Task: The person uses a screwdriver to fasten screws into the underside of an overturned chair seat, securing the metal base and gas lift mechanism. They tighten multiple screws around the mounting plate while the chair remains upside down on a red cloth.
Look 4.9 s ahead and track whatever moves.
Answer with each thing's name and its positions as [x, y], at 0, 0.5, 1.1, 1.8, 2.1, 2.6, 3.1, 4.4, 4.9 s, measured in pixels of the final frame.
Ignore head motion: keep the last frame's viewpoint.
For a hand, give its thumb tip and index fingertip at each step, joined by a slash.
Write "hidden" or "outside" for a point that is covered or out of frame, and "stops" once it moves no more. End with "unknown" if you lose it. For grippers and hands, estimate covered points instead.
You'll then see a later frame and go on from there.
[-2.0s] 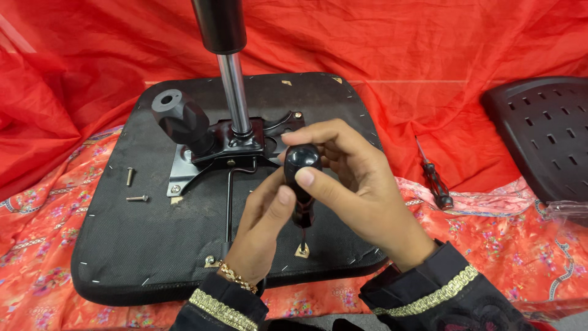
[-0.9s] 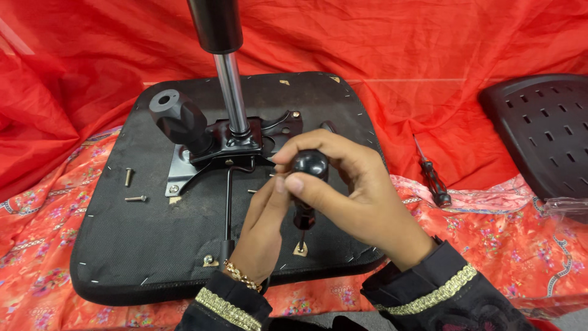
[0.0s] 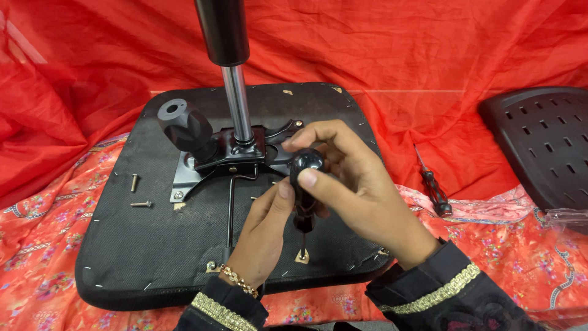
left hand: [285, 181]/[318, 185] [320, 209]/[318, 179] [332, 218]/[318, 186] [298, 271]/[305, 251] [298, 267]/[300, 251] [302, 265]/[308, 253] [301, 264]/[309, 257] [301, 260]/[308, 251] [299, 263]/[304, 255]
right hand: [304, 179]/[298, 141] [291, 189]/[307, 151] [287, 193]/[310, 154] [298, 194]/[297, 152] [317, 179]/[292, 146] [314, 180]/[298, 150] [306, 182]/[297, 150] [289, 181]/[292, 149] [306, 174]/[299, 138]

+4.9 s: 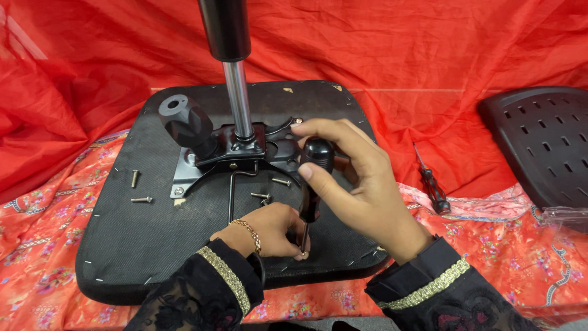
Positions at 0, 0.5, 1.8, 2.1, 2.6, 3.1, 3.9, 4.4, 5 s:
large screwdriver with ribbed black handle: [312, 188] [320, 186] [311, 186] [315, 187] [311, 184] [307, 182] [315, 186] [298, 186] [300, 185]
silver screw: [302, 255] [301, 250] [298, 250] [296, 249] [293, 242] [294, 240] hidden hidden hidden
left hand: [297, 259]/[303, 251] [303, 213]/[319, 171] [322, 209]/[323, 172] [324, 199]/[318, 168] [329, 205]/[313, 159] [321, 203]/[310, 170] [324, 209]/[303, 178] [315, 202]/[289, 165] [310, 202]/[293, 164]
right hand: [305, 170]/[298, 134] [286, 174]/[316, 153] [302, 170]/[299, 142] [296, 175]/[313, 146] [307, 171]/[296, 140] [289, 188]/[295, 146] [276, 188]/[311, 159] [293, 177]/[280, 146] [299, 176]/[284, 145]

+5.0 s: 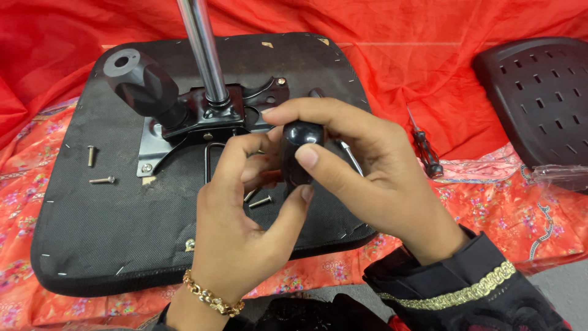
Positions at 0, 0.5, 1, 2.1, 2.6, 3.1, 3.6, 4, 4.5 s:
large screwdriver with ribbed black handle: [299, 165] [312, 163] [299, 160] [308, 160] [309, 158] [290, 163] [289, 159] [302, 161] [308, 157]
left hand: [312, 187]/[288, 138] [317, 193]/[296, 134] [319, 183]/[289, 137] [319, 182]/[301, 138] [331, 182]/[299, 133] [312, 166]/[288, 128] [292, 157]/[290, 122] [312, 173]/[300, 132] [319, 184]/[300, 148]
right hand: [298, 155]/[276, 115] [306, 165]/[295, 115] [297, 165]/[279, 120] [279, 160]/[306, 111] [303, 143]/[298, 112] [291, 144]/[275, 99] [298, 138]/[280, 96] [267, 154]/[291, 90] [271, 156]/[304, 109]

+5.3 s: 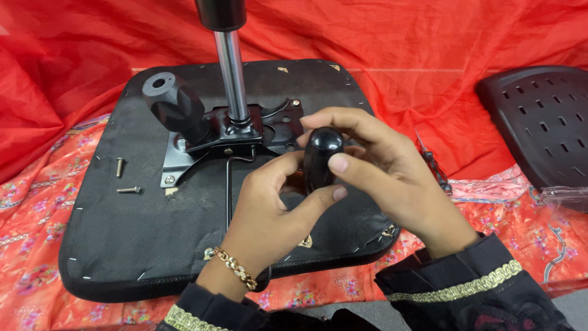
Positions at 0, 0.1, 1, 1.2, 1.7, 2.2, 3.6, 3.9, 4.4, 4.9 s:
large screwdriver with ribbed black handle: [320, 172] [318, 172] [330, 171] [338, 171] [331, 179] [331, 177] [321, 179] [330, 172] [327, 162] [324, 159]
left hand: [342, 193]/[332, 164] [344, 191]/[333, 164] [354, 188]/[329, 154] [351, 192]/[331, 165] [352, 202]/[331, 156] [341, 195]/[330, 165] [325, 192]/[327, 163] [228, 166]/[230, 157] [131, 162]/[116, 145] [132, 166]/[132, 151]
right hand: [333, 164]/[318, 127] [331, 167]/[318, 127] [319, 173]/[335, 136] [321, 172]/[341, 137] [331, 177]/[317, 138] [313, 187]/[339, 141] [314, 183]/[319, 136] [311, 167]/[330, 119] [310, 165]/[322, 126] [308, 157]/[317, 117]

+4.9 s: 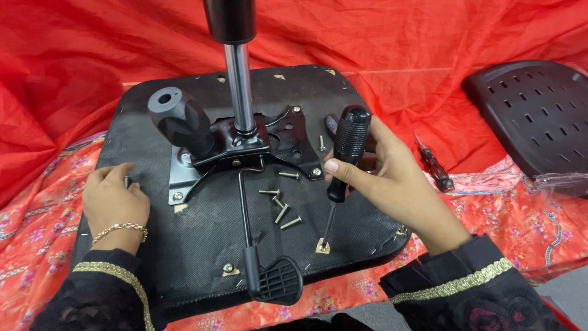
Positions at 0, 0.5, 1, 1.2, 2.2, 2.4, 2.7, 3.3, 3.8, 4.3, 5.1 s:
large screwdriver with ribbed black handle: [345, 165] [364, 154] [405, 137] [428, 133] [492, 133] [494, 132] [495, 136] [477, 141] [478, 144] [473, 145] [469, 152]
silver screw: [127, 182] [135, 180] [247, 180] [317, 191] [422, 224] [426, 226] [429, 228] [425, 229] stops
left hand: [134, 185]/[133, 169] [140, 185]/[138, 172] [237, 182]/[230, 169] [300, 190]/[293, 178] [407, 227]/[403, 219] [411, 230]/[407, 221] [412, 233]/[409, 222] [412, 232]/[404, 224] [413, 232]/[406, 223] stops
right hand: [330, 165]/[334, 124] [355, 147]/[362, 125] [410, 123]/[415, 104] [439, 118]/[443, 100] [505, 111]/[501, 105] [505, 110]/[504, 105] [504, 113]/[505, 104] [479, 127]/[481, 113] [476, 133]/[476, 114] [467, 139]/[472, 120] [482, 145]/[461, 117]

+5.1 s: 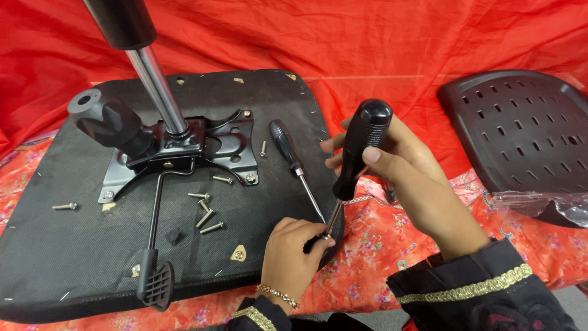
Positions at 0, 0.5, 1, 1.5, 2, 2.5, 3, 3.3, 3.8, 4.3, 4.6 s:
large screwdriver with ribbed black handle: [356, 163] [359, 170] [348, 173] [343, 169] [350, 166] [344, 165] [337, 166] [348, 170] [347, 174] [345, 171] [343, 166]
right hand: [364, 156]/[351, 127] [345, 177]/[356, 101] [327, 174]/[356, 117] [340, 165]/[350, 95] [343, 163]/[351, 108] [343, 160]/[347, 100] [337, 168]/[336, 105] [321, 175]/[333, 117] [321, 176]/[330, 118] [326, 174]/[332, 116] [337, 167]/[338, 111]

